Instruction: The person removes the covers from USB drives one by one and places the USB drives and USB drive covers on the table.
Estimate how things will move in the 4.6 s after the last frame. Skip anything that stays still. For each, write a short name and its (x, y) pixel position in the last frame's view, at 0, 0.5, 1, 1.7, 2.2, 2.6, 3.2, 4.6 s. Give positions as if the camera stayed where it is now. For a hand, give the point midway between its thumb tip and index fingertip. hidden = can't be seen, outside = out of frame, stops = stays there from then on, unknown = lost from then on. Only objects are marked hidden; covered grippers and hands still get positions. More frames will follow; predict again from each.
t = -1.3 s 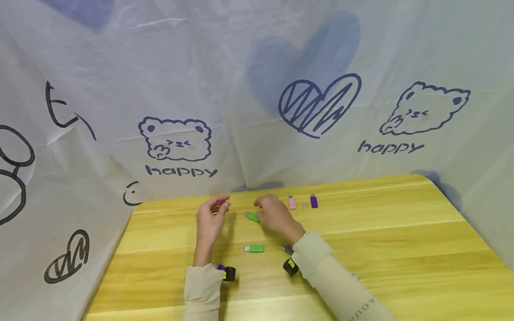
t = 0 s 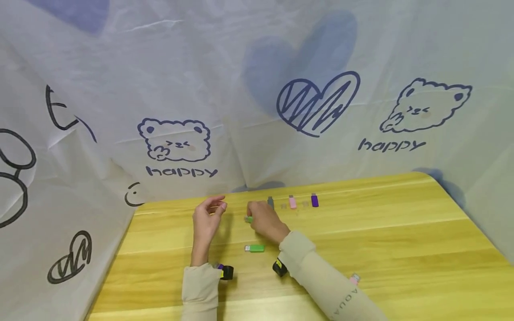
green USB drive: (251, 219) (262, 207) (275, 209) (272, 212) (268, 212) (271, 213) (266, 212) (248, 209)
clear USB cover: (246, 219) (256, 204) (271, 206) (267, 207) (264, 209) (251, 206) (235, 204) (221, 207)
left hand: (225, 199) (230, 199) (246, 201) (265, 204) (263, 204) (250, 200) (233, 200) (220, 203)
right hand: (249, 217) (258, 206) (272, 208) (268, 209) (265, 210) (270, 210) (262, 207) (249, 200)

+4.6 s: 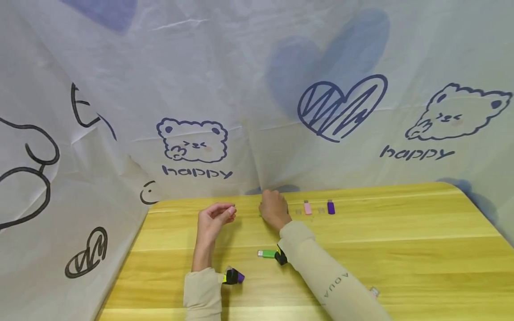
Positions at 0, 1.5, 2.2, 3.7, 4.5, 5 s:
clear USB cover: (234, 210) (252, 214) stops
gray USB drive: (308, 259) (308, 259) (308, 259) (305, 255) (299, 233) (298, 232)
clear USB cover: (300, 254) (300, 254) (300, 254) (299, 253) (294, 230) (293, 230)
left hand: (233, 205) (251, 209) (250, 207) (272, 219) (290, 224) (289, 225)
right hand: (262, 203) (317, 224) (315, 227) (303, 251) (297, 230) (295, 230)

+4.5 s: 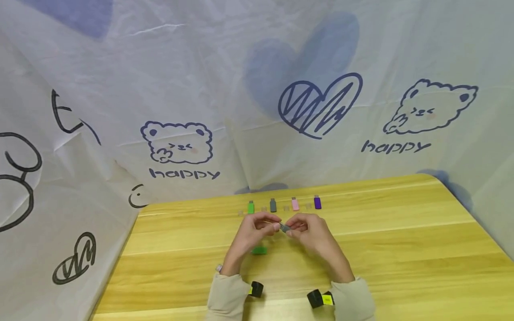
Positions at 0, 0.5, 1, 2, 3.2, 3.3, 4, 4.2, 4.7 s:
gray USB drive: (285, 228) (284, 228) (281, 230) (283, 229) (251, 229) stops
clear USB cover: (280, 226) (279, 226) (276, 227) (236, 221) (227, 225) (228, 225) (238, 230) stops
left hand: (277, 220) (276, 222) (273, 222) (236, 216) (227, 220) (228, 220) (238, 224) stops
right hand: (283, 226) (281, 226) (279, 227) (279, 226) (249, 223) (250, 223) (271, 225) (279, 227) (275, 232)

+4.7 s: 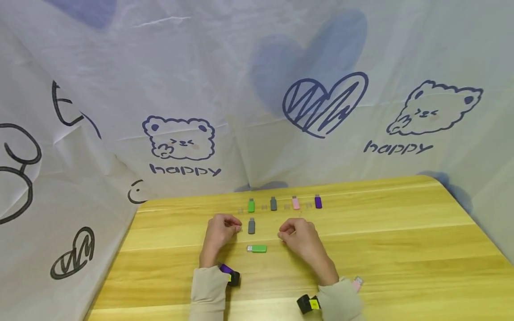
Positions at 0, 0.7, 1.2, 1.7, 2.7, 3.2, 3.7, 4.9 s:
green USB drive: (259, 249) (259, 249) (255, 248) (257, 248) (279, 223) (276, 222) (274, 222) (283, 221)
clear USB cover: (249, 249) (249, 249) (249, 249) (252, 249) (273, 220) (271, 219) (269, 219) (246, 211)
left hand: (240, 223) (231, 215) (229, 213) (231, 213) (262, 213) (269, 216) (268, 215) (248, 206)
right hand: (276, 231) (256, 241) (252, 243) (253, 243) (274, 219) (272, 218) (271, 219) (280, 218)

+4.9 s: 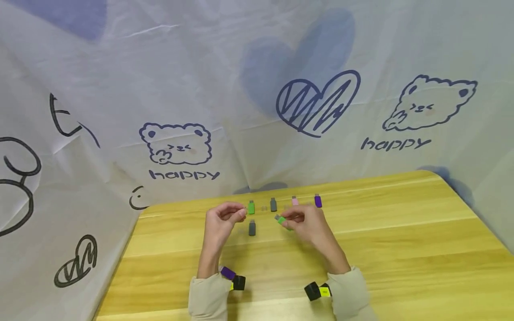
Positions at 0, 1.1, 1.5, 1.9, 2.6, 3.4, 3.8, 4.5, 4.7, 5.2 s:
clear USB cover: (245, 212) (244, 218) (247, 219) (255, 221) (267, 229) stops
left hand: (246, 207) (244, 214) (246, 216) (252, 217) (266, 225) (256, 212) (227, 201) (203, 210) (201, 212) (198, 214)
right hand: (279, 218) (272, 219) (273, 221) (276, 217) (296, 213) (294, 212) (275, 215) (236, 239) (226, 251) (226, 264)

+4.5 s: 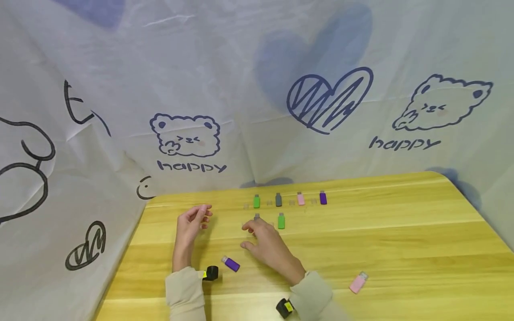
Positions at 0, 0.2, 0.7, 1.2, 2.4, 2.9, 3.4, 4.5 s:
purple USB drive: (232, 265) (232, 265) (229, 260) (238, 251) (275, 214) (274, 215) (275, 217) (306, 219)
clear USB cover: (225, 259) (225, 259) (226, 258) (233, 250) (270, 212) (269, 213) (261, 208) (259, 212)
left hand: (209, 203) (207, 205) (204, 207) (215, 203) (266, 208) (267, 208) (259, 206) (258, 207)
right hand: (241, 233) (231, 244) (230, 256) (235, 248) (271, 212) (270, 213) (273, 214) (301, 211)

